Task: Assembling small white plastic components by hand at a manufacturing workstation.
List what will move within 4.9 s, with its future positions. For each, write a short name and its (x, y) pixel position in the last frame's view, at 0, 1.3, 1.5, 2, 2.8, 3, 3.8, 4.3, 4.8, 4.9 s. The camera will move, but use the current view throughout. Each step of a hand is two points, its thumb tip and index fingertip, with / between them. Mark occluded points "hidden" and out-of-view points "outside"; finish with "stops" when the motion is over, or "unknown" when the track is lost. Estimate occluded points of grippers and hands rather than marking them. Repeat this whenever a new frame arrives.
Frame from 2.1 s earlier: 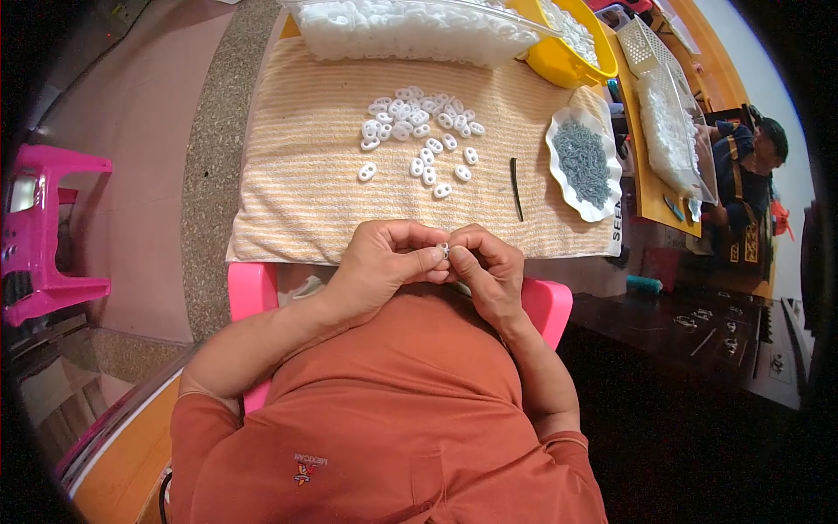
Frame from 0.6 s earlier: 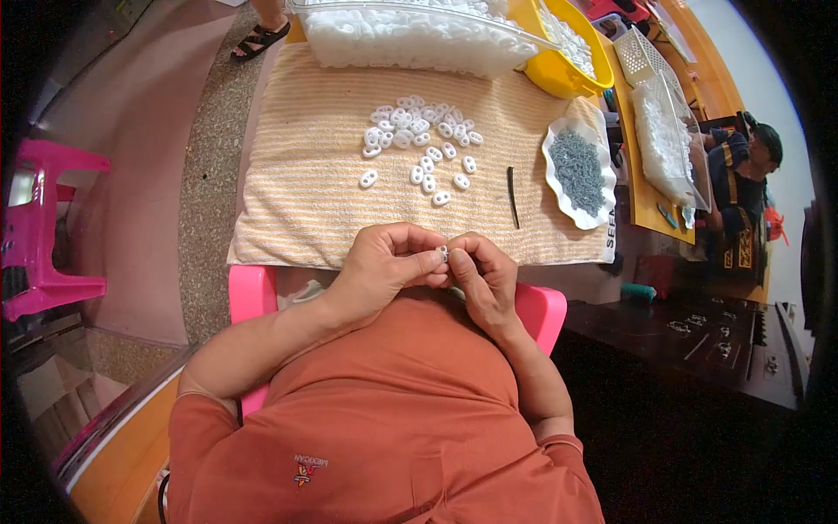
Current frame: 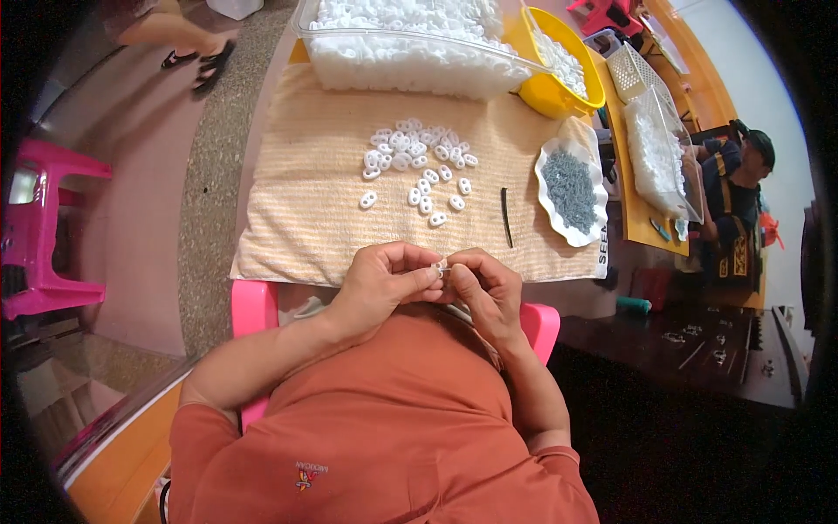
white oval two-hole shell: (470, 160) hidden hidden hidden (469, 248) (461, 260) (454, 263) (451, 265) stops
right hand: (456, 269)/(449, 266) (487, 169)/(485, 162) (488, 166)/(484, 161) (481, 170)/(476, 166) (470, 258)/(466, 234) (463, 272)/(459, 247) (455, 275)/(452, 250) (453, 277)/(449, 251) stops

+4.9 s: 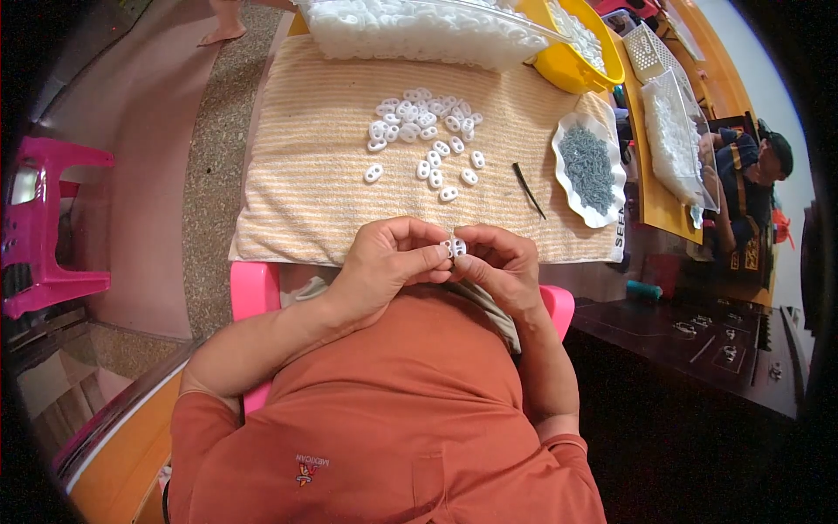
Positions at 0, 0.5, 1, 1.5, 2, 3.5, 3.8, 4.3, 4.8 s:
small white plastic insert: (446, 248) (448, 248) (449, 249) (456, 254) (456, 262) (511, 215) (632, 177) hidden hidden
white oval two-hole shell: (458, 246) (457, 249) (457, 251) (461, 255) (463, 262) (511, 215) (632, 177) hidden hidden
left hand: (442, 248)/(447, 239) (445, 251)/(452, 240) (445, 252)/(447, 243) (443, 252)/(449, 247) (446, 259)/(449, 253) (447, 257)/(440, 253) (446, 258)/(439, 255) (442, 257)/(444, 256) (445, 247)/(443, 248)
right hand: (460, 260)/(457, 232) (460, 263)/(455, 232) (461, 266)/(455, 235) (460, 272)/(457, 240) (463, 280)/(461, 246) (512, 226)/(515, 201) (623, 184)/(641, 166) (637, 70)/(650, 64) (526, 177)/(528, 166)

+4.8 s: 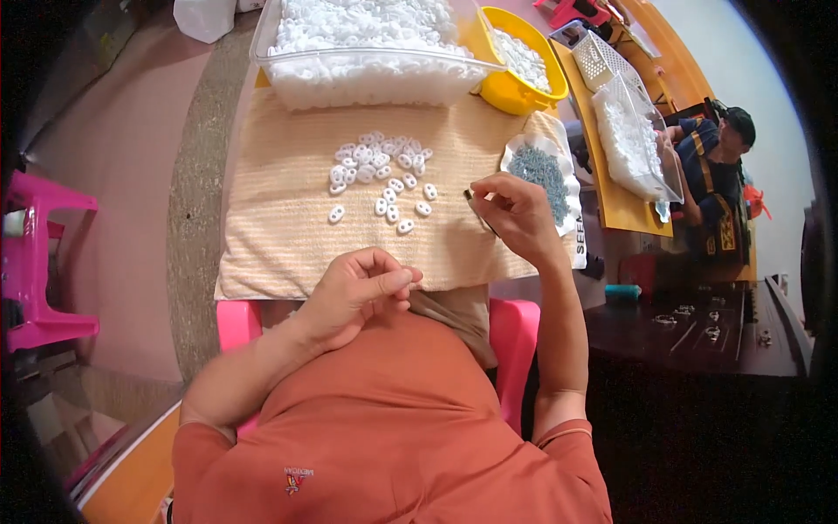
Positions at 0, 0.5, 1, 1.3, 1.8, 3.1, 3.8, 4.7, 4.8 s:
left hand: (404, 274)/(403, 275) (401, 270)/(402, 271) (404, 275)/(404, 275) (405, 276)/(405, 275) (405, 276)/(405, 275) (411, 293)/(415, 287) (415, 292)/(418, 283) (408, 282)/(411, 271) (407, 282)/(410, 270)
right hand: (477, 202)/(478, 191) (458, 215)/(458, 201) (444, 158)/(432, 145) (433, 160)/(423, 153) (411, 151)/(412, 142) (426, 298)/(426, 289) (475, 224)/(467, 214) (447, 264)/(442, 256) (437, 272)/(432, 264)

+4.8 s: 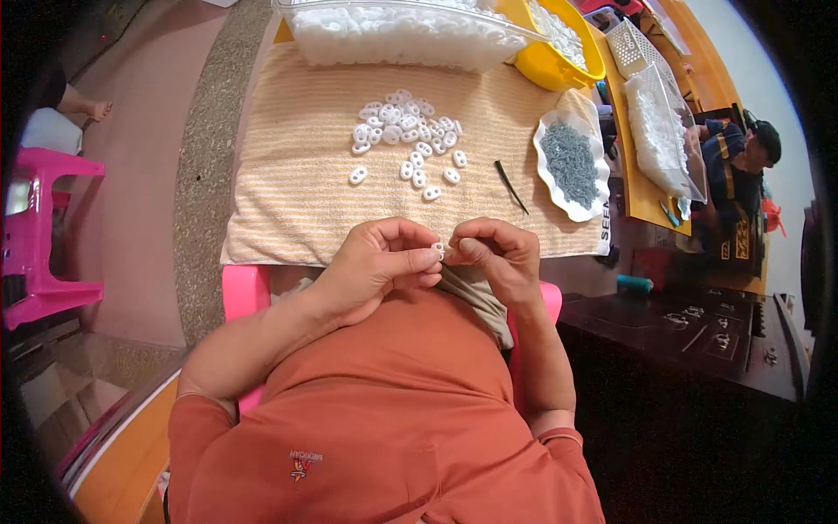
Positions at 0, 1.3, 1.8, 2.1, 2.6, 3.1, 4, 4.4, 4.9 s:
right hand: (462, 245)/(458, 236) (451, 247)/(442, 243) (451, 247)/(442, 245) (448, 249)/(439, 248) (443, 253)/(438, 252) (495, 255)/(492, 243) outside (489, 164)/(490, 153) (465, 167)/(469, 157)

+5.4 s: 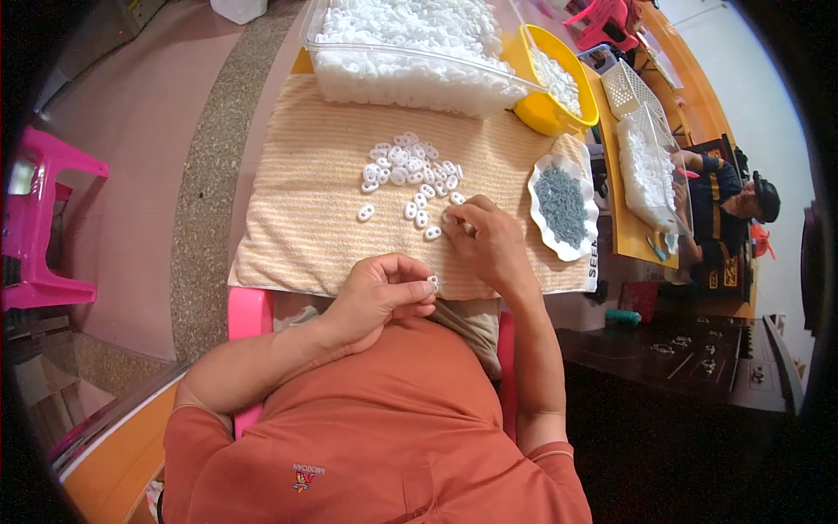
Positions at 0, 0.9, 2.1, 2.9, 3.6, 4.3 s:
white oval two-hole shell: (450, 217) (455, 216) (458, 264) (452, 276) (450, 278) (445, 282)
right hand: (453, 225)/(456, 214) (465, 227)/(461, 212) (459, 272)/(452, 251) (454, 288)/(448, 263) (453, 291)/(448, 266) (446, 295)/(443, 269)

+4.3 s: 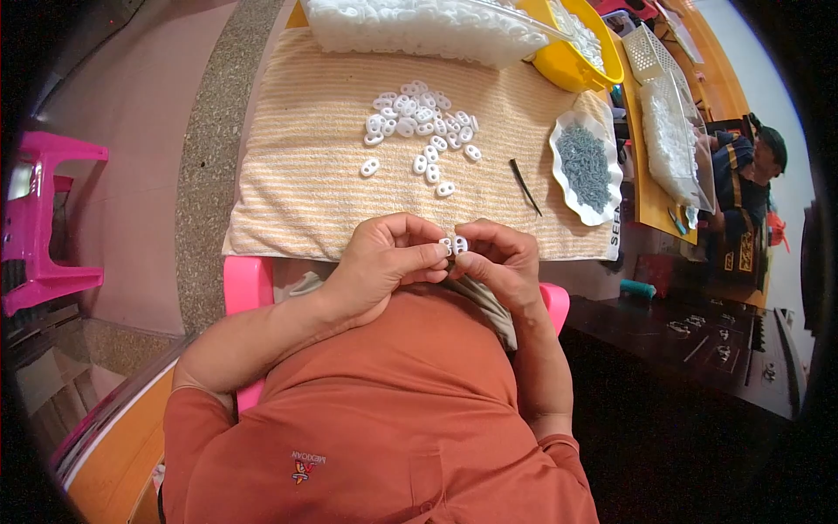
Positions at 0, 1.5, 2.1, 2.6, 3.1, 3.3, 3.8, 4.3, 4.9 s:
small white plastic insert: (446, 245) (448, 247) (449, 255) (452, 256) (463, 245) (531, 200) (621, 171) (691, 140) hidden
white oval two-hole shell: (460, 245) (456, 247) (455, 256) (455, 258) (463, 245) (531, 200) (621, 171) (691, 140) hidden
left hand: (440, 247)/(440, 237) (444, 250)/(446, 241) (446, 256)/(442, 251) (447, 260)/(443, 257) (446, 258)/(442, 255) stops
right hand: (460, 259)/(457, 230) (459, 258)/(451, 235) (455, 272)/(451, 240) (455, 275)/(451, 245) (466, 257)/(467, 243) (533, 201)/(535, 187) (618, 176)/(627, 162) (689, 142)/(702, 135) (492, 136)/(493, 118)

